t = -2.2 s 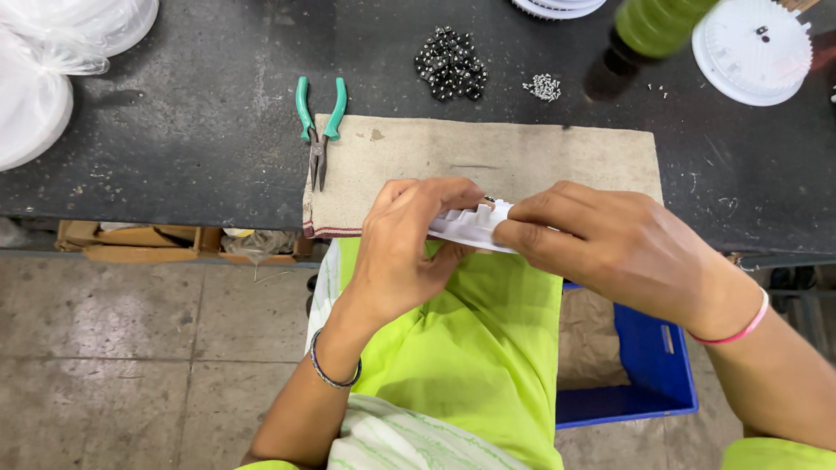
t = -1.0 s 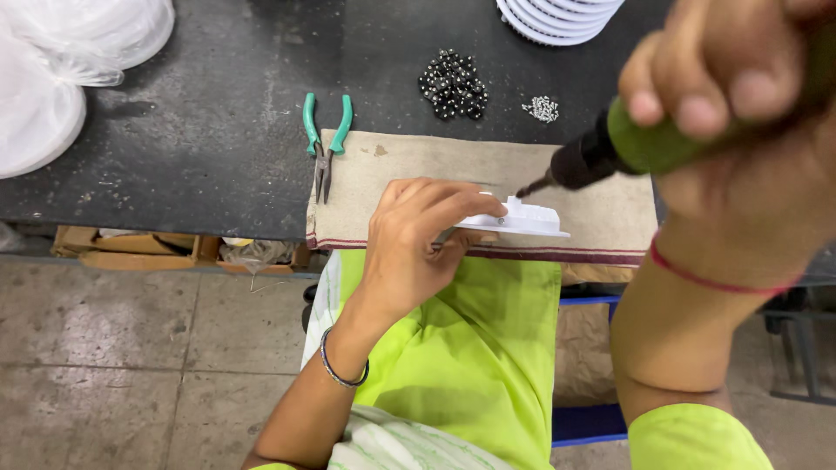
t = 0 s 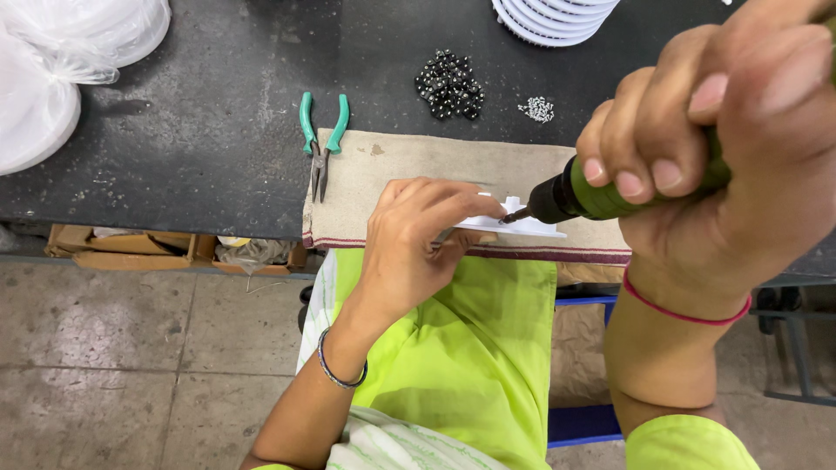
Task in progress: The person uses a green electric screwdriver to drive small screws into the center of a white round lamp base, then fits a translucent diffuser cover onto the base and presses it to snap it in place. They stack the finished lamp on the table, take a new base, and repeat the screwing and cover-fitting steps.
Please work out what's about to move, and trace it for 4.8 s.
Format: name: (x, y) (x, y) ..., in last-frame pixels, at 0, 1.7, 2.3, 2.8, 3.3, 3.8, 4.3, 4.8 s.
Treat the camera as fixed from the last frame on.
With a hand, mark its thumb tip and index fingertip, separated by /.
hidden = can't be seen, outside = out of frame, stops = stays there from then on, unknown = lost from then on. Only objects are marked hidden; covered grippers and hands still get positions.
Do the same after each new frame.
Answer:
green electric screwdriver: (647, 176) (600, 42) outside stops
white round lamp: (503, 221) (539, 214) (617, 236) outside outside outside stops
white round lamp: (746, 86) (746, 86) (746, 86) (746, 86) (746, 86) (720, 84) (728, 86) (730, 60)
left hand: (459, 238)/(490, 207) (441, 251)/(480, 217) (503, 282)/(547, 285) (425, 372)/(440, 376) (476, 344)/(478, 336) (477, 239)/(482, 224) (483, 243)/(486, 230) (510, 225)/(512, 203)
right hand: (745, 115)/(693, 143) outside (567, 247)/(525, 242) (763, 215)/(804, 186) (697, 199)/(722, 188) (735, 76)/(733, 76) (684, 116)/(697, 111) (763, 40)/(758, 49)

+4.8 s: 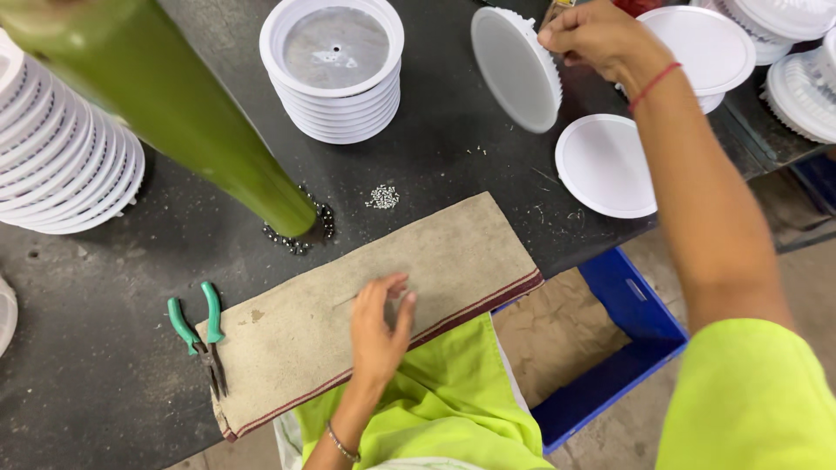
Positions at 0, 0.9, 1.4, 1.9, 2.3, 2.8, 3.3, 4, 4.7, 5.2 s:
white round lamp: (516, 69) (484, 244) (477, 254) (477, 265) (499, 273) (636, 174) (613, 160) (601, 128) stops
short stack of white lamps: (701, 55) (701, 55) (701, 55) (701, 55) (701, 55) (701, 55) (701, 55) (701, 55) (680, 64) (683, 61)
left hand: (411, 298)/(404, 278) (403, 232)/(420, 233) (392, 240)/(419, 230) (392, 243)/(418, 237) (388, 241)/(426, 245) (384, 271)/(381, 255) (389, 271)/(387, 257) (394, 269)/(393, 256) (394, 274)/(391, 261) (394, 276)/(390, 261)
right hand: (535, 36)/(537, 43) (609, 198)/(591, 192) (572, 208)/(614, 168) (557, 265)/(587, 211) (563, 296)/(573, 263) (686, 173)/(682, 180) (667, 168)/(651, 182) (612, 145)/(612, 143) (736, 37)/(727, 44) (722, 52)/(716, 50)

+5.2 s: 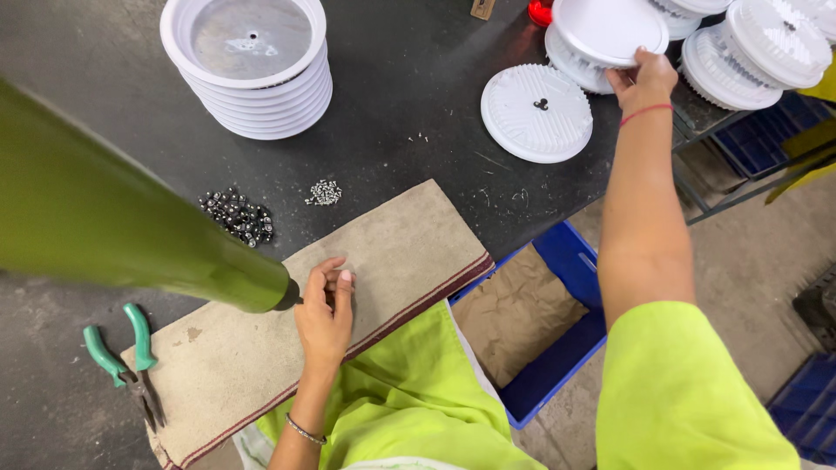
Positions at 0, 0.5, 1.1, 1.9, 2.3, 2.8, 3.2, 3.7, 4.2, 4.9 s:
short stack of white lamps: (605, 39) (609, 36) (608, 39) (556, 62) hidden hidden hidden hidden hidden hidden
tall stack of white lamp bases: outside outside outside outside outside outside outside (64, 159) (61, 146) outside
left hand: (345, 275)/(340, 260) (347, 272)/(342, 260) (350, 272)/(345, 260) (368, 422)/(363, 402) (108, 268)/(92, 251) outside outside (56, 205)/(15, 177) (98, 198)/(46, 177) outside
right hand: (640, 31)/(634, 30) (641, 27)/(637, 23) (669, 26)/(664, 33) (370, 176)/(364, 166) (392, 175)/(386, 163) (379, 177)/(382, 177) (377, 183)/(380, 183) (381, 180)/(387, 181) (379, 171)/(382, 174) (396, 165)/(401, 163)

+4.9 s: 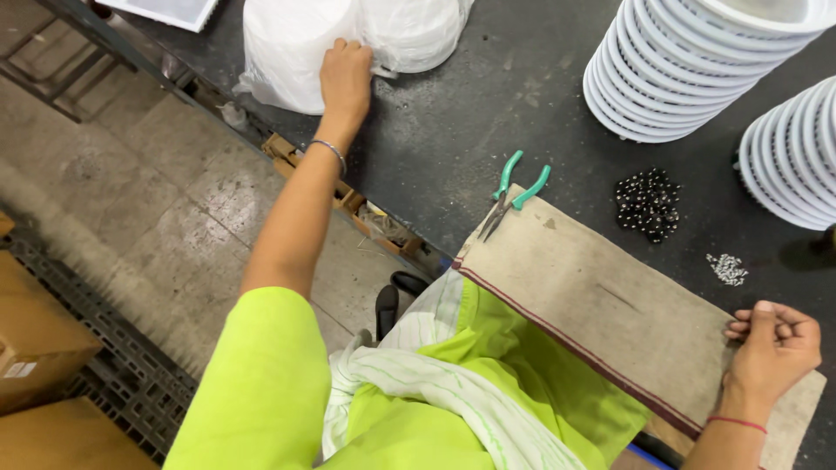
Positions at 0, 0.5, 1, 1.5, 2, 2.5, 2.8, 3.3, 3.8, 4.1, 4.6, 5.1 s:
plastic bag of diffuser covers: (300, 52) (354, 59) (442, 86) (444, 77) (444, 75) (443, 71) (444, 71) (448, 75) (431, 73) (437, 77) (452, 62) (462, 62)
left hand: (366, 58)/(367, 58) (432, 73)/(442, 64) (462, 79)/(465, 53) (417, 98)/(410, 91) (435, 91)/(433, 88) (441, 100)/(433, 88) (442, 87)/(443, 83) (396, 44)/(401, 32) (353, 60)/(346, 57) (356, 67)/(351, 34) (431, 65)/(392, 44) (423, 95)/(384, 66)
right hand: (758, 313)/(764, 318) (758, 308)/(763, 317) (555, 250)/(558, 248) (439, 120)/(443, 93) (469, 93)/(475, 88) (448, 96)/(454, 94) (461, 93)/(462, 91) (467, 110)/(466, 113) (544, 93)/(543, 98) (551, 90)/(556, 93) (497, 62)/(528, 38) (543, 111)/(561, 84)

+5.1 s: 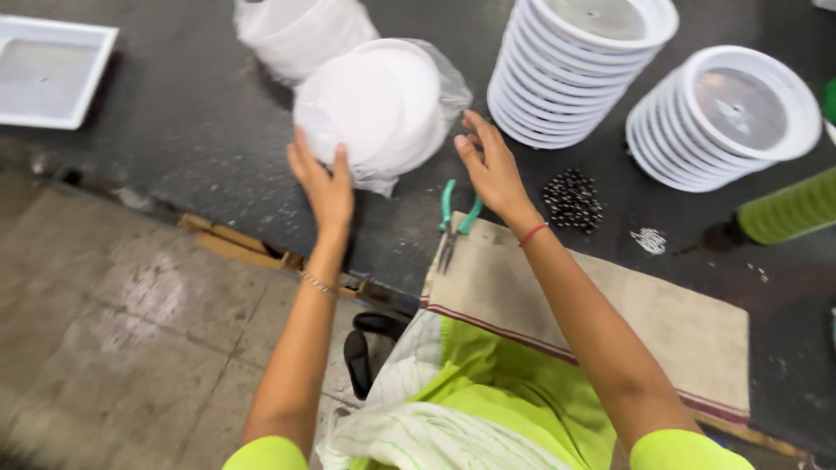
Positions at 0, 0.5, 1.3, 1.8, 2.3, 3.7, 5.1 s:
plastic bag of diffuser covers: (375, 111) (368, 176) stops
white round lamp base: (747, 104) (747, 104) (747, 104) hidden hidden (765, 298) (591, 303)
left hand: (343, 145)/(296, 125) (320, 154)/(274, 136) (410, 216)/(394, 191) (532, 415)/(535, 411) outside/(486, 462) (527, 240)/(532, 227) (528, 347)/(530, 253)
right hand: (460, 139)/(468, 112) (500, 268)/(490, 254) (505, 320)/(496, 307) (587, 347)/(577, 331) (720, 285)/(714, 270) outside (633, 312)/(636, 300)

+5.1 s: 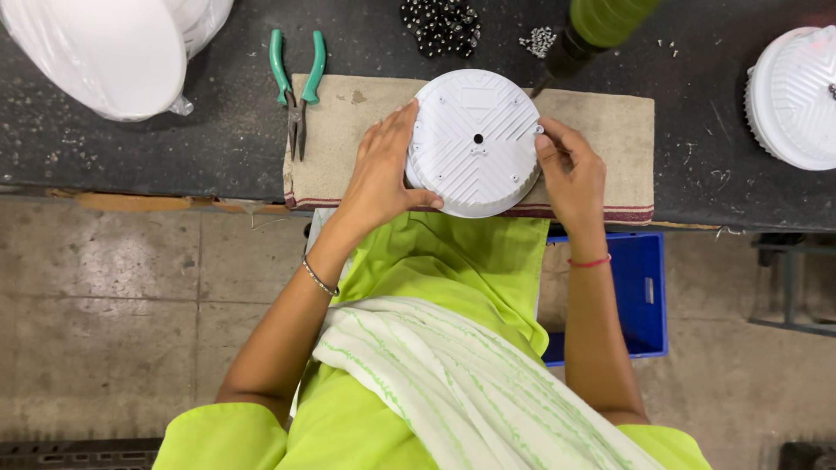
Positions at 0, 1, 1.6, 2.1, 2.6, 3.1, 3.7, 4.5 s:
green electric screwdriver: (604, 23) hidden (619, 43) (633, 38) (622, 33) (617, 58) outside (769, 75)
left hand: (439, 210)/(412, 102) (467, 219)/(429, 106) (468, 220)/(421, 99) (467, 224)/(422, 105) (467, 221)/(423, 104) (469, 226)/(424, 108) (460, 213)/(417, 98) (413, 49)/(417, 43)

